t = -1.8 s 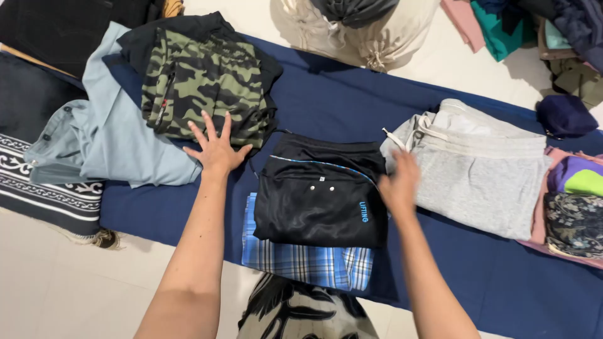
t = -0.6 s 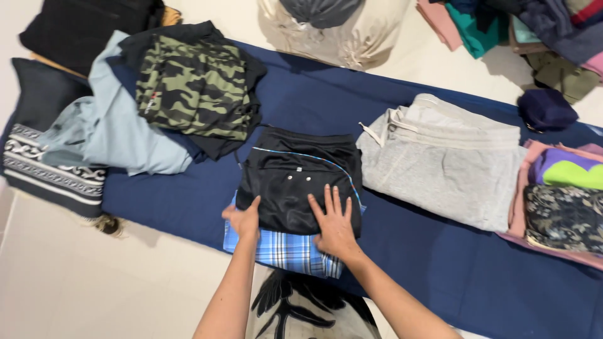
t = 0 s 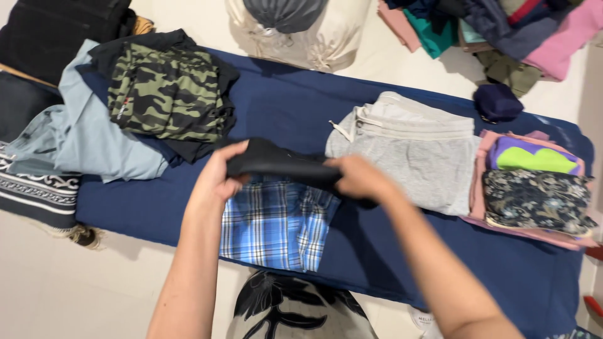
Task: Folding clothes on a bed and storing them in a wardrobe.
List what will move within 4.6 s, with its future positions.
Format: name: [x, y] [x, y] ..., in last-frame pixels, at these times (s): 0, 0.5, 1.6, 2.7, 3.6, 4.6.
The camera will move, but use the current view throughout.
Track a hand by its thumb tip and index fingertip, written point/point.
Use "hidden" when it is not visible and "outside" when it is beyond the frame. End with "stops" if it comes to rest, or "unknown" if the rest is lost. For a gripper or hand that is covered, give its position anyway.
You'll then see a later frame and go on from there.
black shorts with blue LIFTING print: [287, 168] [455, 83] [417, 151] [483, 129] [423, 140] [423, 140]
light grey sweatpants: [407, 151] [407, 151] [407, 151] [444, 117] [345, 137] [345, 137]
blue plaid shorts: [275, 224] [275, 224] [275, 224] [276, 217] [294, 188] [284, 192]
left hand: [244, 143]/[249, 142] [391, 87]/[390, 93] [361, 172]/[321, 164] [308, 218]/[308, 174] [274, 155]/[233, 144] [258, 171]/[265, 160]
right hand: [344, 184]/[324, 169] [506, 145]/[488, 98] [387, 210]/[397, 161] [432, 137]/[436, 128] [358, 191]/[374, 155] [329, 225]/[333, 205]

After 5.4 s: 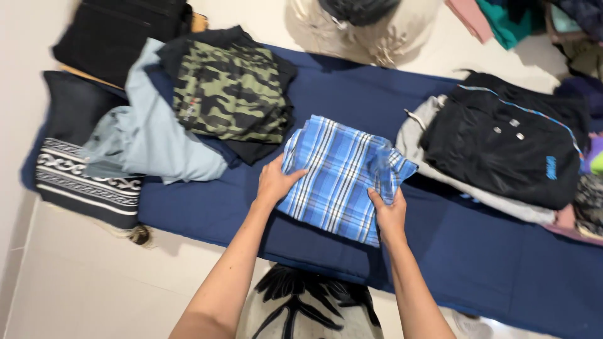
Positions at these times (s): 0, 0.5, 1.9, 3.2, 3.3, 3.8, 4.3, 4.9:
blue plaid shorts: [339, 179] [318, 179] [262, 190] stops
green camouflage shorts: [231, 91] [235, 92] [336, 121] [325, 176] [328, 178] [318, 181] stops
plain black track pants: [221, 40] [221, 40] [221, 40] [221, 40] [221, 40] [246, 91] [260, 92] [333, 147]
left hand: [306, 172]/[294, 157] [218, 114]/[187, 129] [292, 132]/[289, 120] [325, 208]/[317, 163] [306, 171]/[287, 140] [230, 100]/[206, 105] [248, 86]/[253, 82] [302, 169]/[303, 155]
right hand: [369, 191]/[375, 181] [338, 181]/[349, 164] [380, 180]/[363, 146] [324, 192]/[336, 164] [324, 194]/[336, 166] [293, 186]/[293, 166] [331, 124]/[304, 138] [381, 176]/[378, 169]

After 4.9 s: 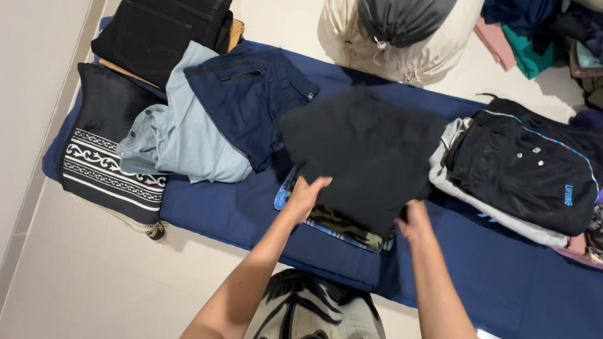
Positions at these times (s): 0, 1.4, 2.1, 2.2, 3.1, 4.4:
plain black track pants: [358, 160] [352, 185] [326, 212] [305, 224] [302, 222] [340, 206]
left hand: [331, 181]/[331, 167] [324, 183]/[323, 179] [260, 233]/[249, 223] [242, 234]/[225, 229] [219, 232]/[225, 219] [224, 201]/[202, 194]
right hand: [401, 192]/[397, 184] [362, 171]/[387, 162] [312, 239]/[308, 231] [337, 202]/[342, 189] [416, 180]/[415, 184] [377, 177]/[374, 170]

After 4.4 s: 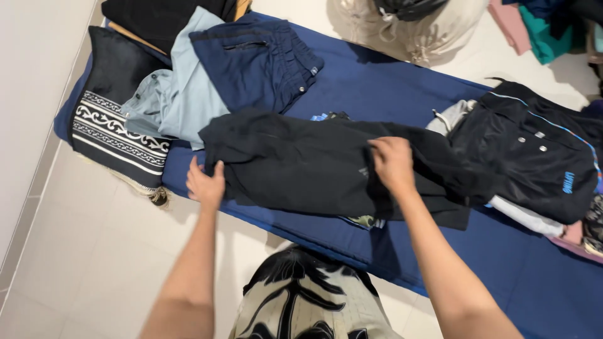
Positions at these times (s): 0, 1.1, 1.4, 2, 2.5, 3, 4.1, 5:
plain black track pants: [334, 169] [321, 171] [315, 162] [356, 169] [433, 178] [441, 171] [366, 208] [445, 118]
left hand: [225, 167]/[204, 159] [293, 191]/[302, 186] [290, 192]/[301, 179] [292, 152]/[252, 118] [329, 179]/[337, 165] [330, 163]/[338, 93] [275, 162]/[301, 132] [246, 79]/[238, 41]
right hand: [375, 149]/[372, 142] [311, 141]/[315, 122] [323, 111]/[323, 110] [461, 92]/[448, 61] [593, 91]/[573, 43] outside/[586, 80] [448, 197]/[435, 182] outside

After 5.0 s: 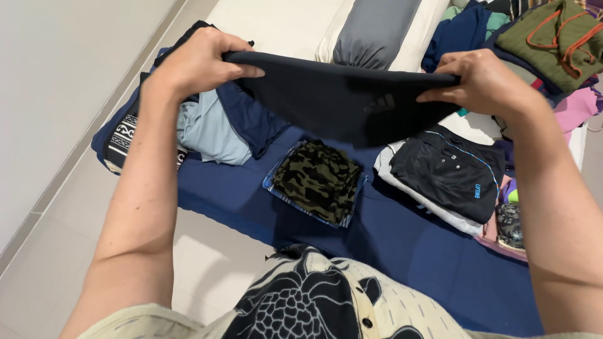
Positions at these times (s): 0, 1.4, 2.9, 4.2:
plain black track pants: [344, 102] [319, 178] [485, 116] [444, 164]
left hand: [256, 75]/[254, 61] [294, 170]/[299, 159] [429, 113]/[448, 104] [428, 140]/[427, 138]
right hand: [424, 99]/[432, 82] [343, 165]/[354, 166] [522, 152]/[506, 125] [474, 177]/[481, 169]

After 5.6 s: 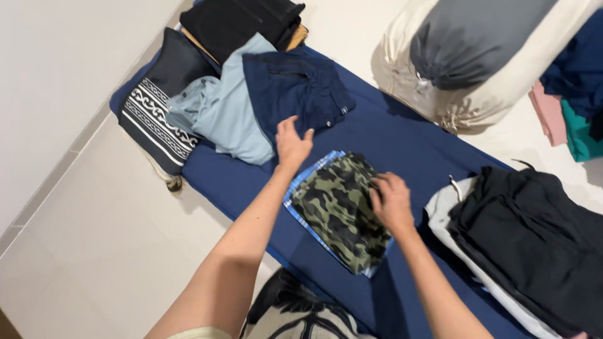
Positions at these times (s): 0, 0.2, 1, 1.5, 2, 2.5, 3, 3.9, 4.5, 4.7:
light grey sweatpants: [443, 207] [443, 207] [443, 207] [443, 207] [443, 207] [443, 207] [443, 207] [445, 270] [413, 300] hidden
plain black track pants: [532, 245] [532, 245] [532, 245] [532, 245] [532, 245] [532, 245] [532, 245] [602, 270] [602, 307] [564, 274]
navy pants with zip pocket: [297, 91] [296, 99] [298, 93] [309, 139] [393, 157] outside [540, 236] [513, 235] [496, 263] [451, 236]
left hand: [311, 132]/[296, 115] [276, 117]/[253, 106] [293, 108]/[281, 101] [252, 112]/[289, 130] [361, 124]/[362, 129] outside [486, 213]/[477, 168] [490, 207]/[445, 184] [461, 229]/[455, 229] [406, 204]/[394, 190]
right hand: [373, 190]/[376, 179] [328, 178]/[329, 170] [289, 136]/[309, 105] [358, 153]/[335, 138] [458, 198]/[438, 169] outside [520, 307]/[526, 267] [569, 283]/[550, 281] [506, 276]/[486, 269] [493, 291]/[471, 280]

